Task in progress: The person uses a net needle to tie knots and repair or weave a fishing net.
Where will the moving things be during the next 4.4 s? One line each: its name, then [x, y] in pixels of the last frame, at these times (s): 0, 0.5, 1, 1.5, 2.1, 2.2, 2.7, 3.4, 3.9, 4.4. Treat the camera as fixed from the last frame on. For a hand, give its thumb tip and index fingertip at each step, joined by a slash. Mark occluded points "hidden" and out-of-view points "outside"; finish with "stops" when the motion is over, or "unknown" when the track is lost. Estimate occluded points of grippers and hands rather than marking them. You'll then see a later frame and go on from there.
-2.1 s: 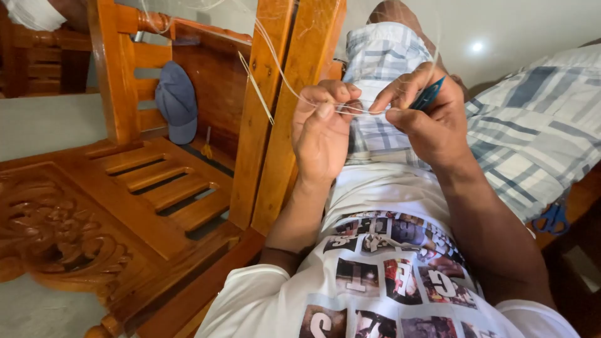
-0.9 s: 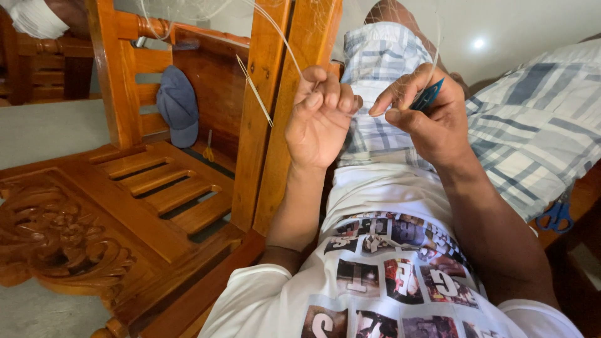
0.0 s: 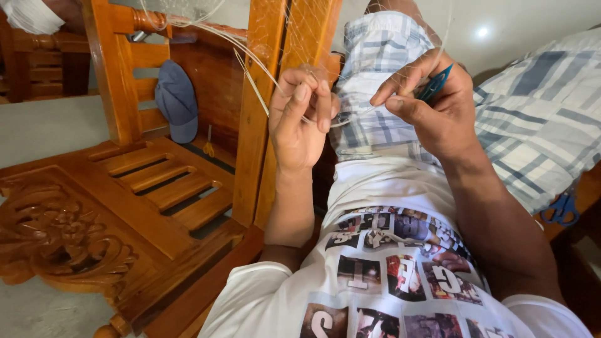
blue net needle: [436, 84] [445, 73] [448, 78] [451, 77] [504, 45] [504, 42] outside [324, 70] [369, 72] [373, 84]
clear nylon fishing net: [291, 42] [285, 42] [282, 42] [284, 36] [221, 40] [224, 42] [233, 59] [234, 55] [244, 56] [243, 65]
left hand: [303, 91]/[313, 86] [320, 87]/[324, 71] [370, 105]/[371, 94] [324, 93]/[330, 61] [230, 80]/[232, 66] [228, 82]/[230, 70] [268, 113]/[257, 113] [270, 103]/[259, 115] [270, 93]/[267, 83] [270, 94]/[285, 108]
right hand: [391, 105]/[410, 91] [393, 90]/[415, 72] [397, 94]/[419, 76] [403, 95]/[421, 80] [464, 67]/[483, 48] [465, 62]/[484, 43] outside [292, 104]/[290, 53] [332, 93]/[329, 87] [335, 111]/[335, 103]

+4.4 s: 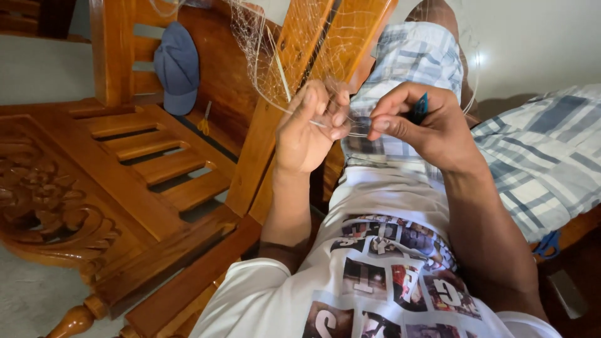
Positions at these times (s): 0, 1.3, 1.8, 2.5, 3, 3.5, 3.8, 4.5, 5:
blue net needle: [422, 106] [426, 104] [429, 111] [423, 121] [415, 129] [409, 119] [427, 72] [433, 76] [438, 89]
clear nylon fishing net: [286, 52] [295, 51] [295, 49] [303, 51] [293, 39] [306, 30] [308, 35] [302, 53] [298, 53]
left hand: [308, 91]/[319, 109] [361, 119]/[326, 101] [363, 126]/[344, 82] [345, 121]/[339, 112] [333, 88]/[321, 74] [354, 66]/[357, 51] [354, 82]/[355, 70] [367, 108]/[366, 99] [343, 117]/[342, 105]
right hand: [373, 125]/[374, 116] [385, 112]/[383, 109] [388, 124]/[379, 109] [376, 135]/[375, 125] [371, 140]/[372, 135] [371, 134]/[374, 128] [383, 83]/[377, 69] [403, 94]/[389, 77] [390, 96]/[389, 89]

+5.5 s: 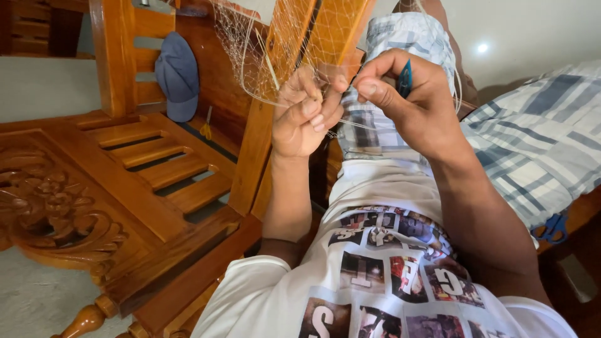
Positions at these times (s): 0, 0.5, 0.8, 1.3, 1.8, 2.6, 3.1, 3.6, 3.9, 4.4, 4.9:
blue net needle: [405, 79] [405, 79] [416, 79] [590, 180] hidden hidden [412, 151] [377, 128] [402, 129] [372, 131] [361, 131]
clear nylon fishing net: [272, 54] [283, 56] [286, 55] [277, 54] [271, 53] [280, 54] [281, 55] [274, 57] [275, 61] stops
blue-handled scissors: [553, 226] [553, 226] [553, 226] [553, 226] [553, 226] [473, 170] [406, 123] [370, 77] [377, 87] [357, 82] [354, 81]
left hand: [314, 107]/[312, 96] [327, 106]/[326, 97] [337, 103]/[332, 93] [353, 102]/[349, 94] [347, 103]/[341, 98] [345, 117]/[340, 112] [342, 130]/[339, 125] [339, 130]/[337, 127] [336, 127]/[334, 122] [338, 120]/[332, 117] [341, 120]/[336, 118]
right hand: [363, 88]/[361, 84] [365, 83]/[367, 83] [376, 84]/[379, 68] [542, 165]/[537, 153] outside [589, 217]/outside [395, 112]/[398, 111] [374, 83]/[377, 68] [378, 95]/[380, 82] [363, 92]/[365, 77] [364, 90]/[364, 71]

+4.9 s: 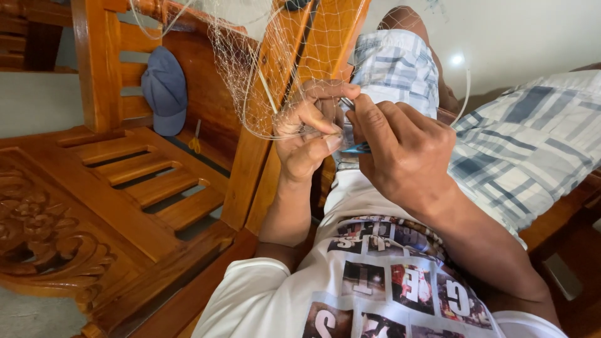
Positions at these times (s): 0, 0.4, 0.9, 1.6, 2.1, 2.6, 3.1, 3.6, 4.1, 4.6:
blue net needle: [357, 149] [376, 144] [376, 143] [419, 131] [393, 124] [394, 128] [359, 138] [351, 124] [414, 71] [414, 94]
clear nylon fishing net: [268, 83] [270, 82] [272, 80] [271, 78] [274, 78] [269, 79] [263, 78] [271, 70] [270, 71] [256, 73]
blue-handled scissors: [350, 106] [354, 107] [354, 103] [373, 138] [380, 151] [366, 112] [348, 102] [342, 82] [392, 129] [385, 129]
left hand: [336, 138]/[331, 136] [337, 141]/[333, 137] [338, 139]/[334, 135] [338, 133]/[333, 129] [343, 133]/[338, 130] [341, 133]/[337, 130] [339, 125]/[333, 125] [340, 111]/[333, 112] [342, 123]/[336, 120] [328, 118]/[325, 84]
right hand: [359, 109]/[358, 92] [354, 110]/[357, 99] [357, 107]/[360, 100] [358, 130]/[364, 119] [356, 118]/[361, 139] [359, 117]/[360, 114] [351, 92]/[355, 81] [358, 73]/[350, 55] [376, 70]/[358, 51] [362, 96]/[357, 93]

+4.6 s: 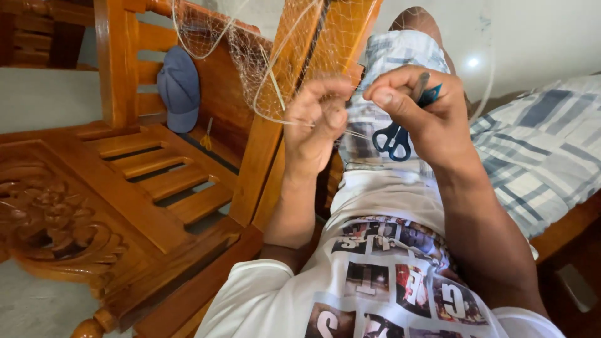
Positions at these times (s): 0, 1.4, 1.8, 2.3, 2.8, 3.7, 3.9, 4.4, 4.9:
blue net needle: [429, 96] [420, 99] [425, 105] [411, 108] [413, 129] [394, 146] [400, 144] [415, 128] [410, 132]
clear nylon fishing net: [277, 70] [294, 62] [296, 70] [293, 75] [291, 72] [303, 71] stops
blue-handled scissors: [398, 130] [393, 132] [395, 137] [384, 141] [378, 117] [374, 116] [377, 116] [388, 138] [387, 135]
left hand: [343, 116]/[342, 84] [353, 95]/[358, 83] [343, 109]/[350, 102] [334, 123]/[341, 108] [336, 113]/[348, 106] [353, 117]/[364, 111] stops
right hand: [378, 97]/[373, 94] [368, 100]/[370, 94] [375, 102]/[372, 95] [365, 107]/[365, 97] [370, 126]/[372, 111] [374, 110]/[378, 106] [373, 119]/[378, 110] [369, 132]/[370, 120] [369, 130]/[370, 121]

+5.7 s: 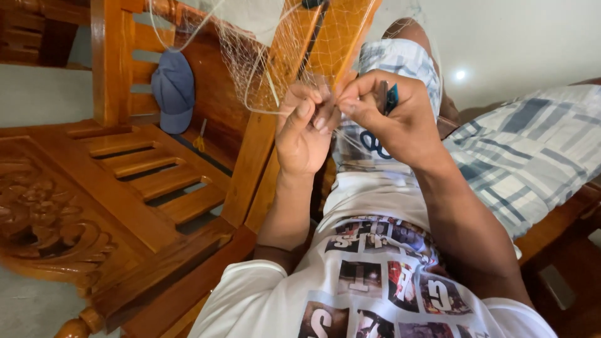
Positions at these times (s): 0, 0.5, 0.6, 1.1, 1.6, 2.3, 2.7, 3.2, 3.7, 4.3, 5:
blue net needle: [393, 97] [407, 99] [413, 93] [402, 83] [406, 123] [387, 113] [393, 73] [423, 68] [439, 65] [400, 99] [397, 98]
blue-handled scissors: [376, 133] [387, 132] [390, 128] [385, 123] [367, 129] [370, 136] [385, 128] [397, 121] [405, 117] [387, 138] [388, 139]
left hand: [308, 103]/[316, 98] [331, 97]/[318, 89] [330, 100]/[317, 88] [336, 105]/[324, 94] [344, 114]/[327, 106] [337, 104]/[322, 95] [332, 100]/[320, 86] [328, 107]/[325, 92] [299, 102]/[303, 98] [284, 96]/[292, 100] [323, 118]/[298, 112]
right hand: [335, 107]/[338, 101] [356, 106]/[358, 99] [363, 101]/[361, 93] [374, 90]/[368, 77] [357, 141]/[361, 134] [349, 116]/[341, 108] [365, 73]/[342, 69] [379, 71]/[377, 72] [394, 64]/[393, 65] [352, 112]/[353, 105] [350, 115]/[356, 109]

